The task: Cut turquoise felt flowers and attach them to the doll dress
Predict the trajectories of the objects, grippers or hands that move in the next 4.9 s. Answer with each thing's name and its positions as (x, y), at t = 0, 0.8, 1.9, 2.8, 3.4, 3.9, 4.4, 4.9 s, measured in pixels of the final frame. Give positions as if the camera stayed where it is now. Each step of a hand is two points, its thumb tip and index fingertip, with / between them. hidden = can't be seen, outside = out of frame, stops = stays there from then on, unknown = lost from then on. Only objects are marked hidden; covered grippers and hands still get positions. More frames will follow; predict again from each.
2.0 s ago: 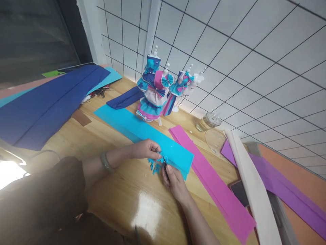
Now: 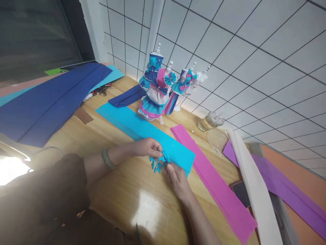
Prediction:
black and yellow thread snips: (167, 167) (166, 166) (169, 166) (170, 165) (171, 165) (190, 158) (185, 160) (180, 162)
small turquoise felt flower: (165, 157) (164, 157) (166, 158) (167, 157) (167, 156) (170, 159) (168, 164) (165, 165)
left hand: (164, 157)/(160, 157) (164, 156)/(160, 156) (167, 156)/(162, 156) (170, 157)/(164, 156) (169, 157)/(164, 158) (169, 158)/(164, 158) (169, 165)/(164, 166) (168, 166)/(165, 168)
right hand: (168, 166)/(168, 176) (168, 165)/(169, 176) (171, 164)/(168, 176) (172, 161)/(168, 175) (174, 162)/(165, 169) (179, 161)/(180, 163) (172, 163)/(177, 164) (169, 165)/(173, 166)

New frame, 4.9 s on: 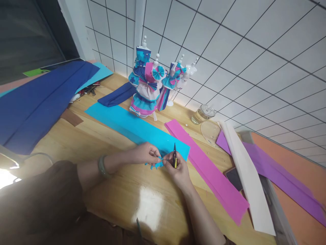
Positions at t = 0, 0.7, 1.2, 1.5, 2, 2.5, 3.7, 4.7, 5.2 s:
black and yellow thread snips: (175, 156) (177, 154) (166, 161) (166, 161) (167, 159) (166, 159) (167, 158) stops
small turquoise felt flower: (160, 161) (162, 158) (161, 146) (162, 149) (166, 155) stops
left hand: (163, 161)/(161, 163) (162, 155)/(160, 157) (159, 143)/(158, 143) (162, 147)/(160, 147) (166, 153)/(163, 156) stops
right hand: (164, 160)/(168, 160) (166, 159)/(170, 159) (171, 157)/(159, 166) (170, 157)/(159, 165) (172, 156)/(160, 176) (171, 156)/(160, 176) (170, 156)/(159, 174) (170, 155)/(163, 172) (172, 155)/(164, 172)

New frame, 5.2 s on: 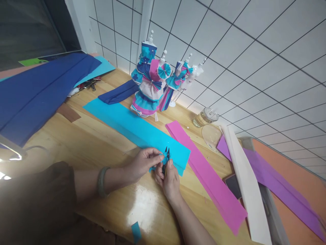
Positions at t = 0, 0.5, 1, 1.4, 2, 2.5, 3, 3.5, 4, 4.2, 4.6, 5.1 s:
small turquoise felt flower: (165, 159) (165, 159) (164, 158) (163, 160) (164, 159) (164, 159) (164, 160) (164, 160) (164, 161) (164, 161) (162, 162) (159, 162)
right hand: (172, 159)/(163, 177) (173, 159)/(163, 177) (172, 159)/(164, 177) (171, 159)/(163, 178) (171, 159)/(163, 177) (169, 159)/(163, 177) (170, 159)/(163, 177) (170, 159)/(163, 177) (170, 160)/(165, 178) (170, 160)/(165, 178) (169, 161)/(166, 177) (167, 163)/(163, 176)

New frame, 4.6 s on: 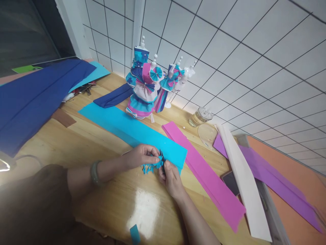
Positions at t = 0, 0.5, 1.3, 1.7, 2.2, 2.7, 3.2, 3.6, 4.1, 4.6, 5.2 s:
black and yellow thread snips: (162, 161) (160, 163) (162, 159) (168, 159) (172, 157) (165, 160) (164, 161) (163, 160) (163, 161) (167, 157) (174, 158)
small turquoise felt flower: (159, 163) (156, 163) (156, 165) (156, 165) (160, 161) (160, 156) (159, 157) (159, 157) (158, 158) (160, 161) (161, 160)
left hand: (161, 160)/(158, 161) (157, 161)/(155, 161) (157, 167)/(155, 167) (160, 159)/(157, 164) (162, 163)/(159, 166) (159, 154)/(160, 153) (160, 158)/(162, 156) (160, 158)/(162, 157) (160, 158)/(162, 156) (161, 164)/(158, 165) (162, 161)/(159, 162)
right hand: (166, 161)/(164, 178) (164, 163)/(161, 177) (162, 164)/(158, 169) (161, 163)/(160, 166) (165, 160)/(164, 165) (168, 161)/(160, 169) (167, 162)/(162, 175) (166, 162)/(163, 174) (166, 161)/(163, 175) (167, 161)/(163, 166) (166, 160)/(166, 163)

